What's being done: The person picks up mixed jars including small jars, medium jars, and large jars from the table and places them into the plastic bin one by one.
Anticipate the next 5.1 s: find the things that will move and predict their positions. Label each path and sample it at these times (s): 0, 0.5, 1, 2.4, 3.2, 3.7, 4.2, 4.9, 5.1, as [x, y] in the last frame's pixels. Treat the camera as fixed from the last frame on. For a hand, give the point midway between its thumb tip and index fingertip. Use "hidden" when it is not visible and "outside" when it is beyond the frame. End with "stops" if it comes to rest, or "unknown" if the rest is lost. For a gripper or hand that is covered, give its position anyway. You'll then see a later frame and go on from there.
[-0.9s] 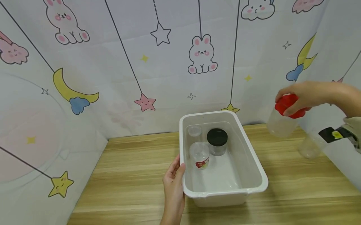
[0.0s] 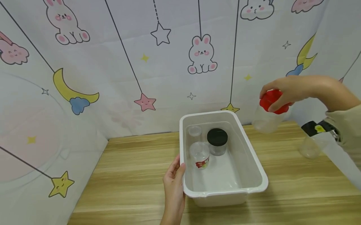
clear jar with red lid: [270, 111] [261, 111] [250, 112] [230, 127] [225, 137] [224, 141] [223, 144] [223, 149] [223, 149]
right hand: [261, 106] [252, 106] [240, 106] [220, 121] [216, 132] [214, 135] [214, 138] [214, 142] [214, 143]

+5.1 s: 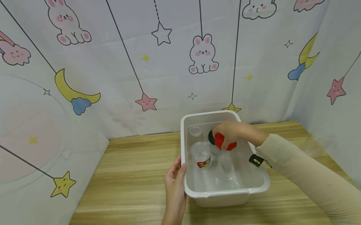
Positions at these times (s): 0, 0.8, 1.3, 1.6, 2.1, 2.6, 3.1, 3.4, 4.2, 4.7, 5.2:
right hand: [216, 144] [215, 146] [215, 148] [215, 149] [216, 150] [216, 150] [216, 146] [216, 144] [220, 137] [232, 131] [246, 129]

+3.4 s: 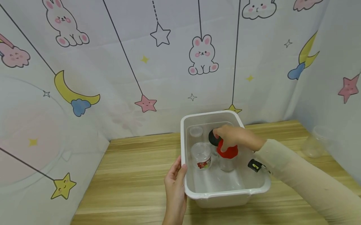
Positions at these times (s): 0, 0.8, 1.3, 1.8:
right hand: [215, 145] [219, 139] [231, 133] [246, 131]

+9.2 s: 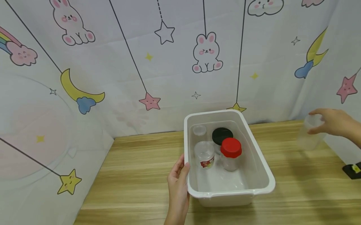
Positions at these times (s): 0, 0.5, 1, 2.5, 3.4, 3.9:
tall clear plastic jar: hidden [312, 130] hidden [299, 123] [281, 123] [267, 122]

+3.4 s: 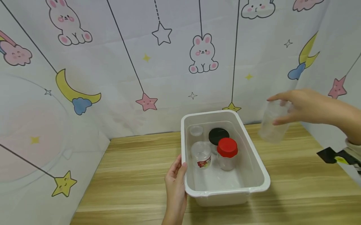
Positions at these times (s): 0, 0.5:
tall clear plastic jar: [275, 121] [262, 121]
right hand: [265, 112] [252, 112]

